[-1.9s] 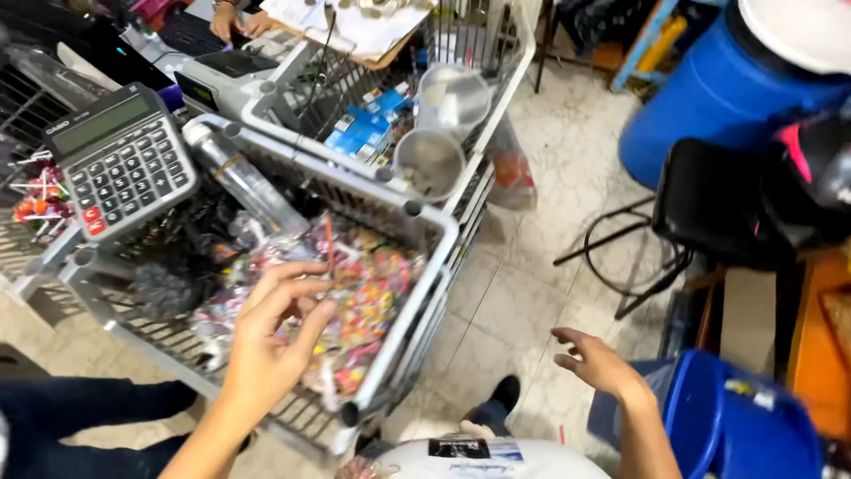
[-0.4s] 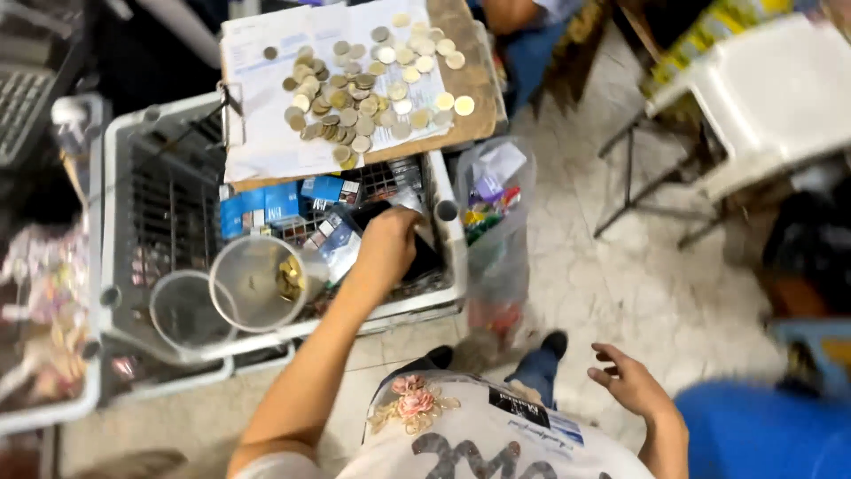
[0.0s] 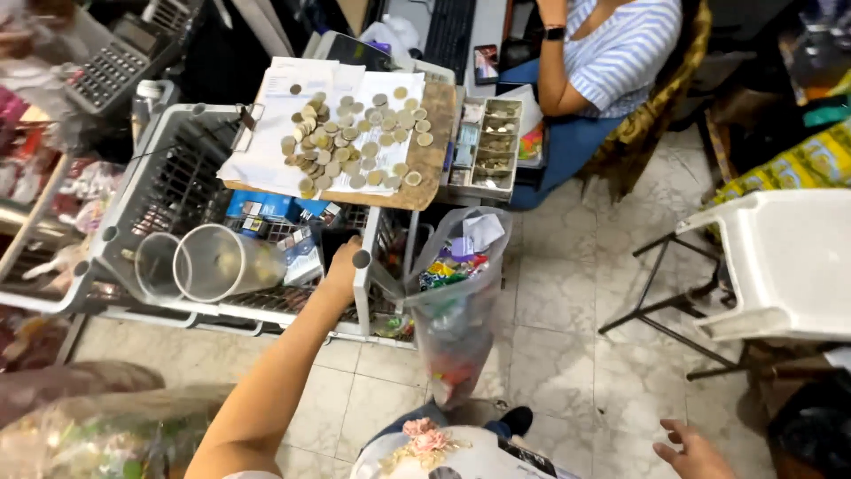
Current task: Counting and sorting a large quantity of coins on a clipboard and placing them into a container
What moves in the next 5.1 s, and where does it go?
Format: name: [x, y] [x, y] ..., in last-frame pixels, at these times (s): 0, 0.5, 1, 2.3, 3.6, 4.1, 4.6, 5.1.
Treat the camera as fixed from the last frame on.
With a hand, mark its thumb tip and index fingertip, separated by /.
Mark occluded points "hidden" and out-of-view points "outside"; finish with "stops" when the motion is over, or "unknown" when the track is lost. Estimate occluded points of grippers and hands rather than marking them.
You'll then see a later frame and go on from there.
gold-centered coin: hidden hidden hidden [356, 156] [274, 58] [266, 78] [280, 79] [289, 99]
left hand: [368, 260]/[370, 259] [352, 239]/[352, 247] [373, 128]/[371, 126] [349, 161]/[354, 157] [265, 55]/[268, 51] [258, 79]/[261, 74] [270, 77]/[277, 77] [281, 96]/[285, 95]
right hand: [654, 436]/[662, 428] [610, 337]/[605, 318] [555, 198]/[544, 185] [356, 81]/[344, 88] [386, 98]/[374, 96] [379, 100]/[367, 101] [383, 102]/[371, 100] [388, 107]/[375, 102]

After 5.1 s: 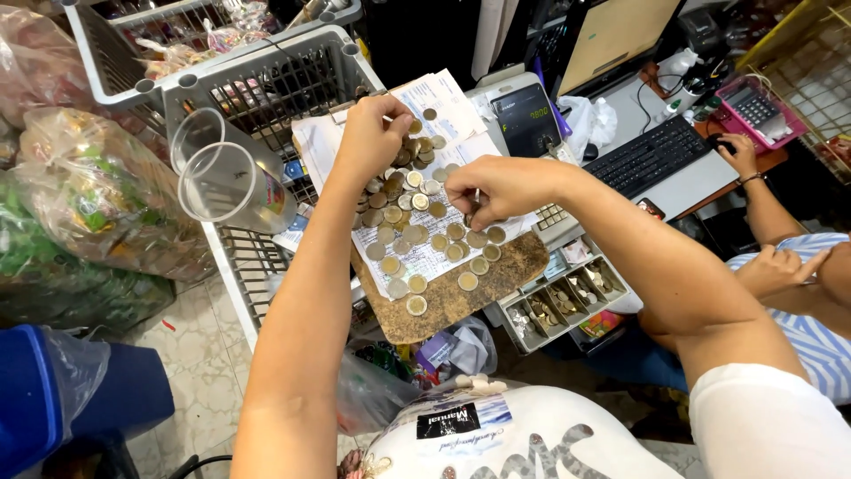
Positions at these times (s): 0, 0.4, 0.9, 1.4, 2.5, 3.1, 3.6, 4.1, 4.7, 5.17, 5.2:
handful of coins: [476, 198] [495, 133] [471, 154] hidden [487, 155] [466, 156] [487, 148] [451, 182] [476, 155] [495, 134] [498, 130]
gold-centered coin: [414, 126] [416, 124] [413, 126] [402, 94] [390, 107] stops
left hand: [408, 119]/[414, 120] [410, 119]/[416, 119] [407, 120]/[412, 121] [395, 88]/[404, 90] [380, 101]/[390, 101] [382, 103]/[390, 104] stops
right hand: [476, 227]/[469, 212] [483, 118]/[482, 114] [456, 178]/[455, 169] [466, 144]/[464, 151] [468, 140]/[462, 149] [443, 175]/[447, 173] [476, 123]/[468, 137] [439, 211]/[436, 208] [472, 173]/[463, 165] [468, 122]/[463, 131] [478, 106]/[469, 116]

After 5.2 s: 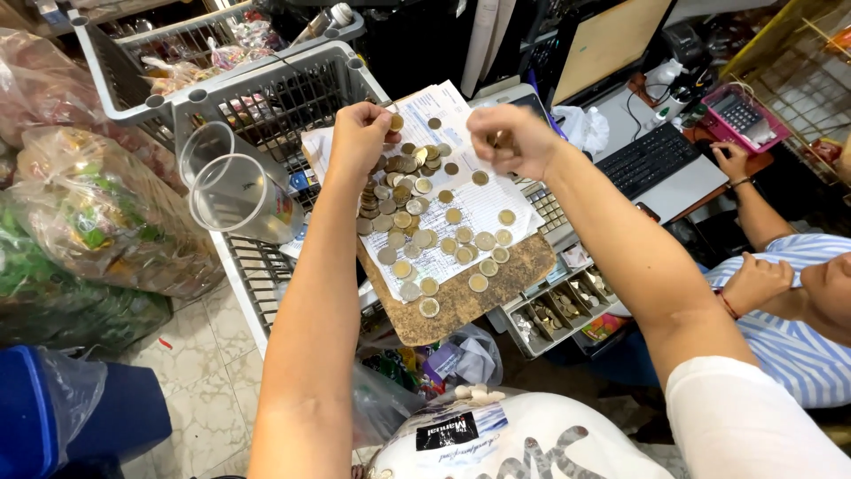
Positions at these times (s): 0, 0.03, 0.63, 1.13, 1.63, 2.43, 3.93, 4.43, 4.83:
handful of coins: [499, 138] [502, 134] [490, 134] hidden hidden hidden hidden [468, 178] [470, 183]
right hand: [473, 128]/[467, 136] [481, 112]/[473, 121] [460, 112]/[461, 116] [434, 179]/[418, 183] [420, 194]/[419, 185] [439, 176]/[433, 171] [433, 205]/[425, 209] [441, 162]/[446, 179] [447, 178]/[446, 189]

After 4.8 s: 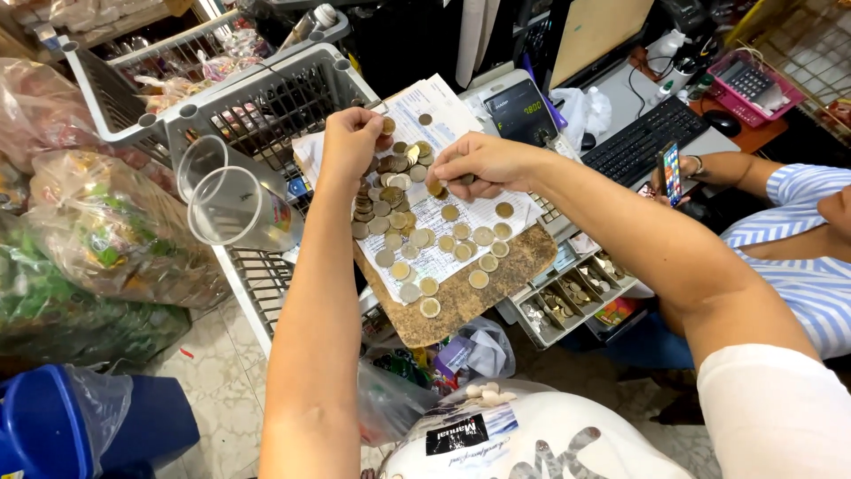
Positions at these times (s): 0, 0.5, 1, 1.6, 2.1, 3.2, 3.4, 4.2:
handful of coins: [459, 178] [492, 150] hidden hidden hidden hidden hidden hidden
gold-centered coin: [387, 125] [416, 151] hidden hidden hidden hidden hidden hidden
left hand: [378, 120]/[385, 121] [452, 171]/[456, 184] [393, 132]/[393, 136] [389, 138]/[383, 142] [389, 140]/[383, 145] [392, 144]/[382, 150] [393, 144]/[383, 145] [383, 142]/[382, 141]
right hand: [435, 175]/[434, 187] [463, 129]/[482, 156] [421, 232]/[412, 224] [441, 272]/[434, 266] [459, 286]/[452, 293] [456, 199]/[456, 200] [418, 212]/[413, 208] [417, 225]/[423, 222]

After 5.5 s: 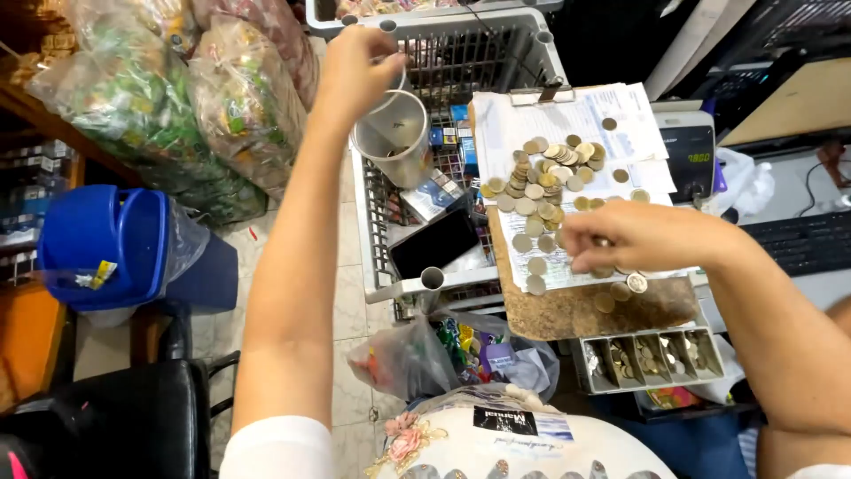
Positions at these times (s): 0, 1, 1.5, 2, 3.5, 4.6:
clear plastic cup: [378, 88] [344, 71] hidden hidden [516, 366] [518, 369]
left hand: [407, 56]/[398, 62] [361, 104]/[345, 96] unknown
right hand: [575, 268]/[590, 268] [576, 236]/[580, 241] [548, 285]/[542, 270] [602, 342]/[594, 314] [578, 398]/[571, 330] [574, 394]/[566, 314]

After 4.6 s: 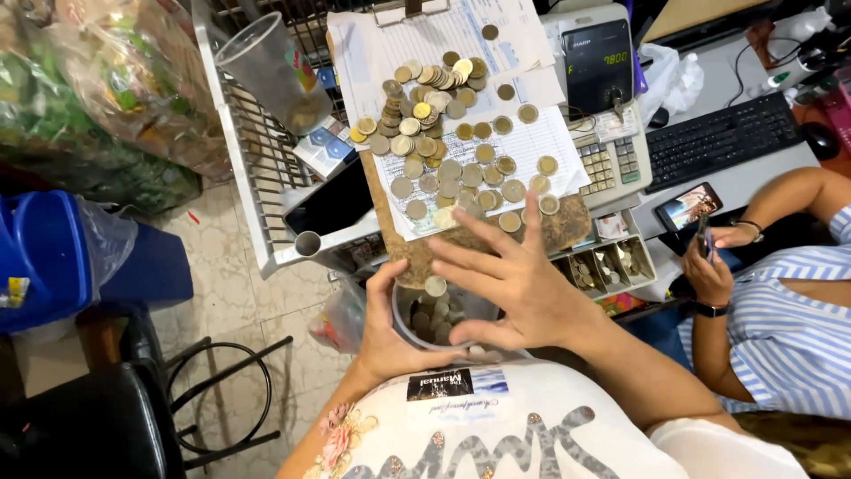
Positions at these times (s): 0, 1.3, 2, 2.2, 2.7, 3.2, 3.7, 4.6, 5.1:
clear plastic cup: [437, 314] [442, 314] [456, 316] [451, 316] [452, 315] [447, 317] stops
left hand: [461, 353]/[400, 264] [460, 357]/[408, 266] [468, 359]/[421, 270] [465, 359]/[418, 271] [467, 361]/[419, 271] [464, 363]/[415, 272] stops
right hand: [448, 341]/[429, 261] [466, 372]/[441, 292] [479, 349]/[458, 270] [471, 367]/[450, 283] [474, 338]/[449, 258] [461, 334]/[445, 250] [464, 353]/[429, 271] [436, 291]/[440, 208] [455, 321]/[443, 234]

